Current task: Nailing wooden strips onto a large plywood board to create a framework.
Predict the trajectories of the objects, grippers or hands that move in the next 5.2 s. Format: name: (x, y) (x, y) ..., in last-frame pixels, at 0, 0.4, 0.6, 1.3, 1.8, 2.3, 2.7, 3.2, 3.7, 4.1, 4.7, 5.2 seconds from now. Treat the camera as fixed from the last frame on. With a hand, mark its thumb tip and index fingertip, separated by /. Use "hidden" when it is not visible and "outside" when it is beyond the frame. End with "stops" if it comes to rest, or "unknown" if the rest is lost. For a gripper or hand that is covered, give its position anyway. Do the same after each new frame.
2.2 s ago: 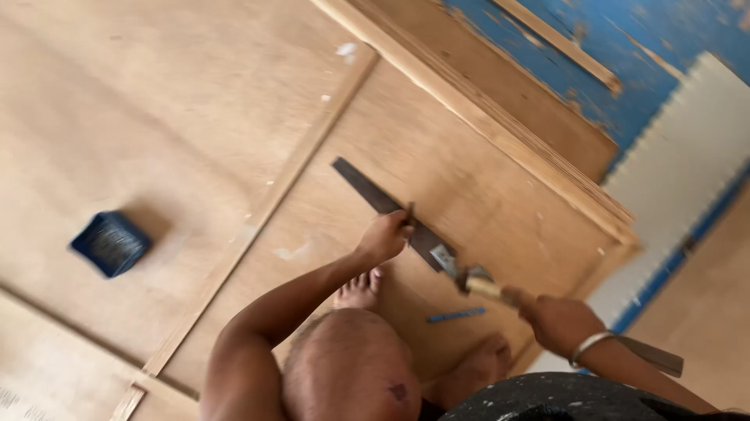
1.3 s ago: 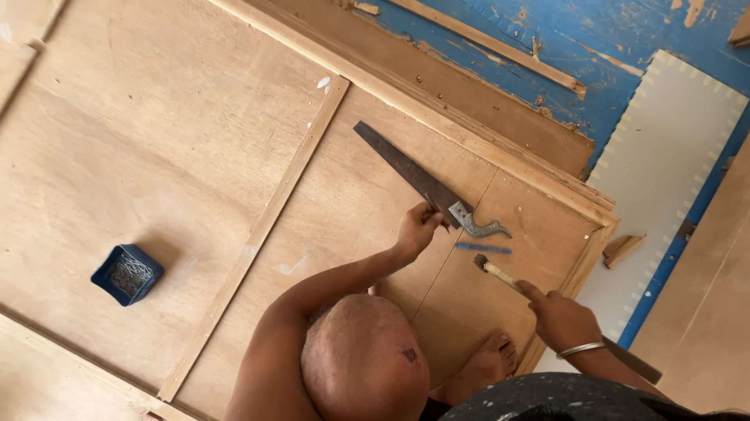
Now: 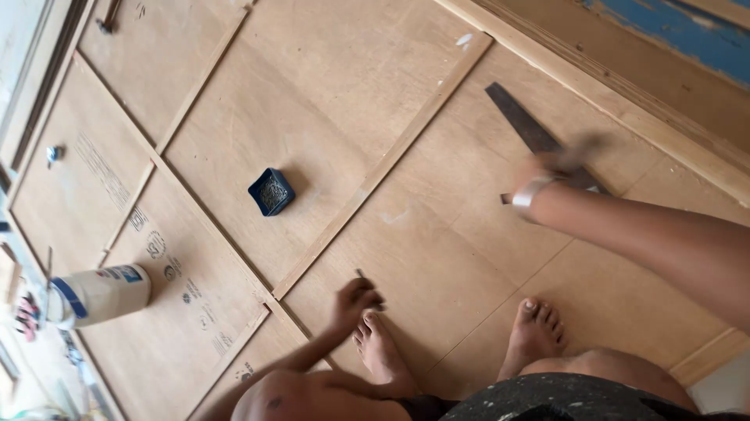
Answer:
wooden-handled hammer: (562, 161) (513, 228) (481, 231) (483, 232) (434, 162) (387, 136) (425, 129) (398, 140) (440, 205) (444, 210) (444, 211) (376, 210)
small metal nail punch: (368, 288) (336, 214) (371, 163) (383, 139) (385, 139) (389, 138) (386, 139) (390, 141) (346, 157) (320, 208) (336, 198) (342, 202)
left hand: (370, 292)/(372, 288) (340, 218)/(340, 221) (375, 165)/(375, 163) (386, 142)/(384, 137) (385, 143)/(383, 136) (387, 145)/(385, 134) (385, 144)/(384, 135) (388, 145)/(386, 137) (357, 155)/(358, 153) (319, 207)/(322, 207) (336, 204)/(336, 196) (340, 202)/(339, 200)
right hand: (536, 206)/(522, 193) (546, 262)/(526, 230) (516, 258)/(488, 232) (492, 255)/(493, 231) (442, 180)/(441, 161) (418, 160)/(405, 140) (426, 155)/(424, 134) (425, 163)/(415, 145) (465, 226)/(449, 202) (469, 230)/(454, 207) (467, 233)/(454, 209) (382, 224)/(372, 209)

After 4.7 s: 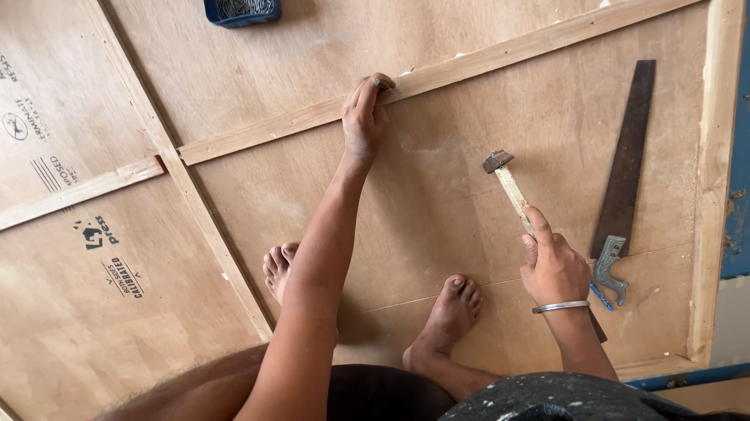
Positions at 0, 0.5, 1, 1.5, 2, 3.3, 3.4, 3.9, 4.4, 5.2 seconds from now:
wooden-handled hammer: (516, 196) (517, 206) (434, 154) (465, 207) (460, 242) (291, 165) (280, 166) (288, 170) (299, 194) (131, 241)
small metal nail punch: (380, 84) (384, 95) (383, 97) (315, 55) (203, 195) (274, 133) (276, 132) (274, 130) (158, 165) (179, 166)
left hand: (372, 91)/(385, 83) (381, 91)/(383, 89) (376, 101)/(381, 92) (300, 60)/(312, 54) (208, 203)/(205, 192) (264, 137)/(265, 126) (264, 135)/(266, 125) (263, 136)/(266, 125) (157, 164)/(157, 163) (177, 173)/(175, 164)
right hand: (527, 240)/(534, 206) (503, 225)/(524, 208) (451, 181)/(450, 165) (499, 250)/(485, 211) (503, 266)/(461, 240) (319, 203)/(303, 176) (306, 210)/(286, 189) (315, 208)/(299, 183) (324, 223)/(311, 194) (171, 262)/(123, 260)

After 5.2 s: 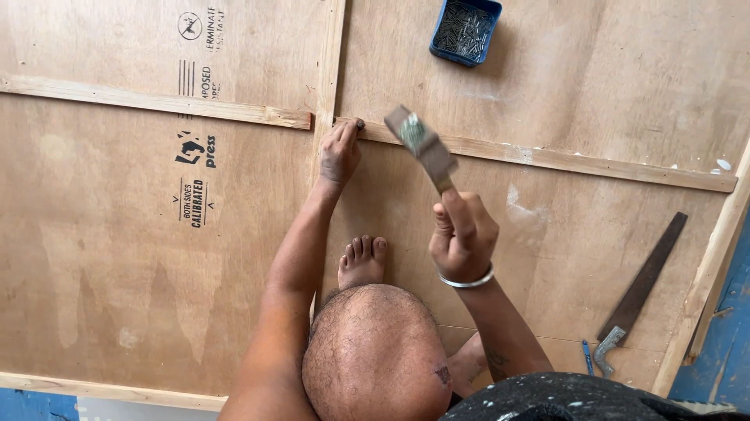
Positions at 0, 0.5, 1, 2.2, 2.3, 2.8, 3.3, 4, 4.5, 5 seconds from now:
wooden-handled hammer: (436, 170) (436, 167) (396, 140) (446, 273) (447, 259) (441, 247) (561, 179) (679, 157) (679, 179) (673, 218)
small metal nail punch: (359, 124) (358, 122) (362, 120) (434, 130) (435, 133) (429, 139) (434, 139) (500, 137) outside outside
left hand: (351, 129)/(358, 120) (351, 127)/(359, 118) (352, 129)/(359, 119) (424, 145)/(425, 140) (422, 145)/(425, 140) (421, 148)/(426, 138) (429, 146)/(432, 135) (508, 149)/(499, 145) outside outside
right hand: (434, 200)/(448, 182) (427, 195)/(438, 175) (407, 185)/(407, 155) (471, 302)/(462, 273) (467, 282)/(461, 257) (467, 260)/(450, 247) (597, 184)/(570, 175) (695, 168)/(672, 150) (691, 200)/(679, 171) (677, 241)/(667, 219)

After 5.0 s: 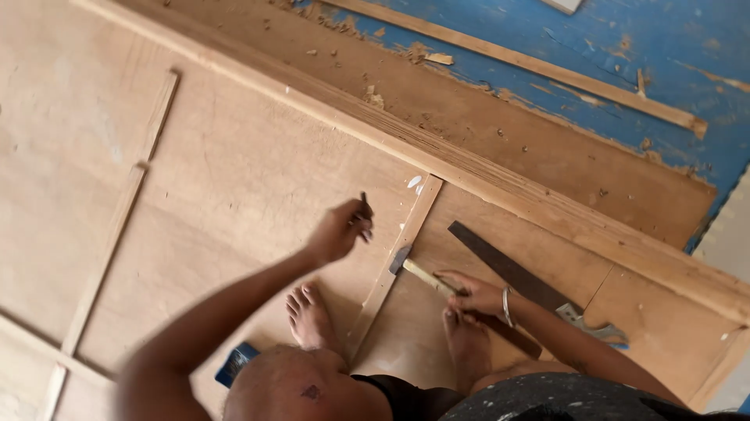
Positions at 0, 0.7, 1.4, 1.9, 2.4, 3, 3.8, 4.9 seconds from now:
wooden-handled hammer: (431, 281) (415, 276) (440, 171) (435, 165) (413, 153) (413, 158) (437, 181) (351, 128)
small metal nail punch: (364, 210) (403, 128) (397, 140) (394, 139) (395, 141) (395, 140) (318, 119) (335, 118)
left hand: (366, 221)/(368, 218) (399, 133)/(401, 127) (390, 142)/(394, 134) (391, 141)/(393, 135) (390, 144)/(392, 138) (389, 143)/(392, 133) (322, 118)/(325, 119) (337, 119)/(334, 110)
right hand: (447, 303)/(437, 272) (426, 303)/(426, 275) (442, 200)/(450, 177) (439, 193)/(442, 172) (430, 190)/(426, 166) (434, 195)/(428, 170) (449, 215)/(448, 190) (378, 155)/(360, 136)

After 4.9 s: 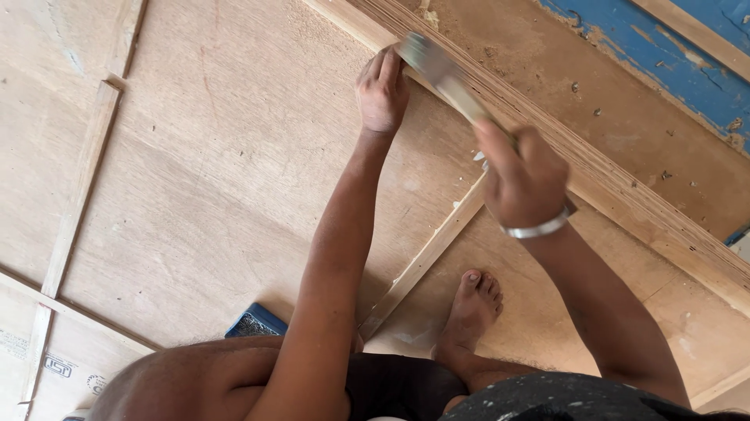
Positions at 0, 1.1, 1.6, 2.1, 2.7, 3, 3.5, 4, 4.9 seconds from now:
wooden-handled hammer: (462, 98) (480, 175) (317, 260) (168, 237) (196, 224) (314, 131) outside outside outside
small metal nail punch: (398, 55) (259, 58) (136, 162) outside (1, 85) outside outside outside outside
left hand: (401, 56)/(400, 42) (215, 72)/(228, 67) (139, 183)/(140, 182) outside (21, 103)/(22, 110) outside/(199, 0) outside (300, 2)/outside (306, 9)/outside
right hand: (488, 141)/(487, 121) (514, 235)/(502, 182) (344, 311)/(343, 277) (212, 255)/(199, 217) (234, 230)/(212, 200) (339, 148)/(344, 143) outside (374, 8)/outside (387, 26)/outside

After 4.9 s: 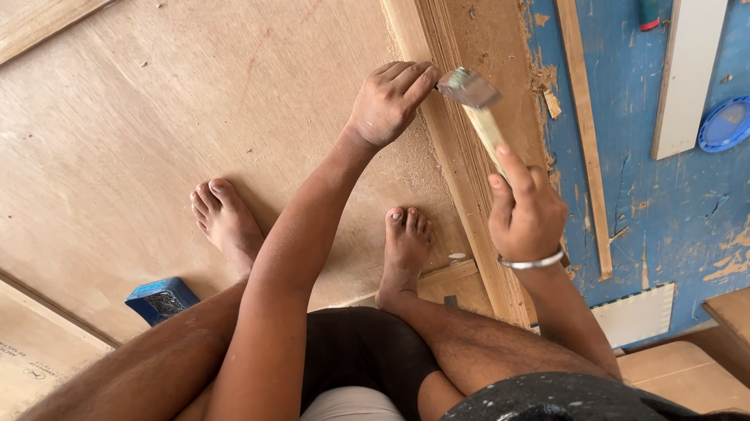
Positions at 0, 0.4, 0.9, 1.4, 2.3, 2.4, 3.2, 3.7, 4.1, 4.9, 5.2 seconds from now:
wooden-handled hammer: (484, 126) (478, 128) (526, 114) (517, 51) outside (467, 10) (490, 27) outside outside outside outside
small metal nail punch: (437, 82) (433, 75) outside outside outside outside outside outside outside outside outside
left hand: (423, 80)/(436, 68) (412, 80)/(433, 65) outside outside outside outside outside outside outside outside outside
right hand: (491, 176)/(503, 149) (486, 174)/(496, 146) (514, 159)/(541, 125) (516, 108)/(538, 69) (470, 58)/(475, 8) (477, 76)/(488, 34) (494, 88)/(509, 42) outside outside outside (506, 46)/outside

